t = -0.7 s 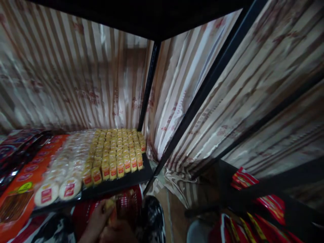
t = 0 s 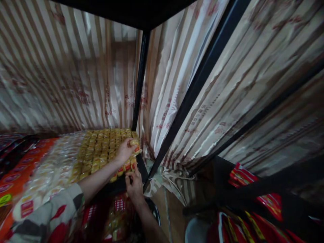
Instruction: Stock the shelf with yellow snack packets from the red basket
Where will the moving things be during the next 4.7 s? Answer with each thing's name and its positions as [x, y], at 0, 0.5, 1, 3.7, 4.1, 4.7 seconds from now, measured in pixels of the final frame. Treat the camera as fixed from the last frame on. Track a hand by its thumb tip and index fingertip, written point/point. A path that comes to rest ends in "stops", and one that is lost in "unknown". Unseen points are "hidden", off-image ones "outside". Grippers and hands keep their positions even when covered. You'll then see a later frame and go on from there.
left hand: [136, 146]/[135, 141] [138, 149]/[139, 145] [138, 148]/[139, 144] [116, 208]/[117, 204] [104, 214]/[107, 212] [115, 174]/[115, 171]
right hand: [128, 177]/[125, 176] [131, 176]/[127, 176] [143, 156]/[136, 156] [102, 203]/[103, 198] [106, 210]/[103, 210] [127, 188]/[121, 187]

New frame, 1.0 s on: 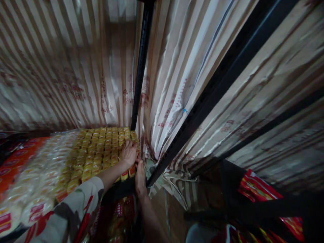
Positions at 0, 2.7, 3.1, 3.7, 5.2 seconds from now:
yellow snack packet with red label: hidden hidden hidden [107, 195] [138, 150]
left hand: [137, 151]/[138, 146] [110, 219]/[112, 214] [94, 230]/[99, 225] [106, 187]/[108, 181] [138, 150]/[139, 146]
right hand: [142, 161]/[134, 159] [94, 213]/[96, 207] [97, 225]/[93, 225] [119, 206]/[113, 202] [126, 188]/[127, 173]

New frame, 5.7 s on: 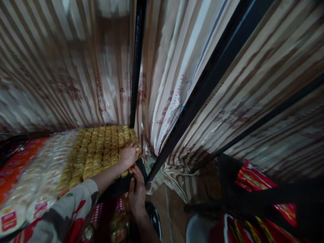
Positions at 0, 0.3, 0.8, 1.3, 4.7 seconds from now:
right hand: [134, 179]/[131, 170] [136, 171]/[138, 159] [137, 167]/[138, 157] [139, 169]/[136, 162] [112, 211]/[110, 206]

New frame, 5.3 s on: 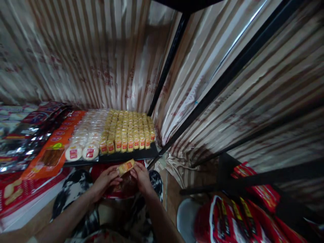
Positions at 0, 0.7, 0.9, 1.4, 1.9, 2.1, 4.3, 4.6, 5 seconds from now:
yellow snack packet with red label: [126, 167] [139, 140] [150, 135] [155, 137] stops
left hand: [122, 171]/[121, 168] [139, 140]/[138, 134] [150, 134]/[151, 128] [156, 137]/[158, 133] [155, 135]/[157, 133] [155, 136]/[156, 136] unknown
right hand: [133, 164]/[133, 163] [146, 153]/[148, 144] [147, 151]/[148, 144] [154, 150]/[155, 145] [153, 147]/[154, 141] [153, 147]/[154, 142] unknown

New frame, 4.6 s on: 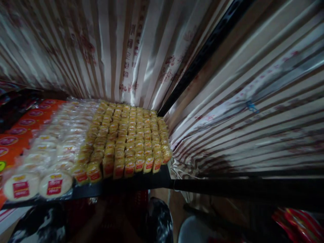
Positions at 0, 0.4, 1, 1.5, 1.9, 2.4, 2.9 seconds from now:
yellow snack packet with red label: hidden hidden [133, 216] [167, 170] [171, 165] [172, 165] [166, 163]

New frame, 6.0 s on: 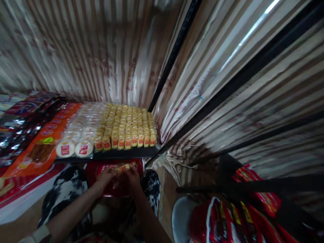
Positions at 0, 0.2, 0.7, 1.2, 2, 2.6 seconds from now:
yellow snack packet with red label: [123, 169] [125, 166] [140, 153] [155, 145] [156, 141] [156, 144]
right hand: [125, 169]/[127, 165] [128, 168]/[129, 166] [143, 166]/[144, 159] [148, 159]/[152, 149] [148, 154]/[153, 145] [149, 159]/[152, 149]

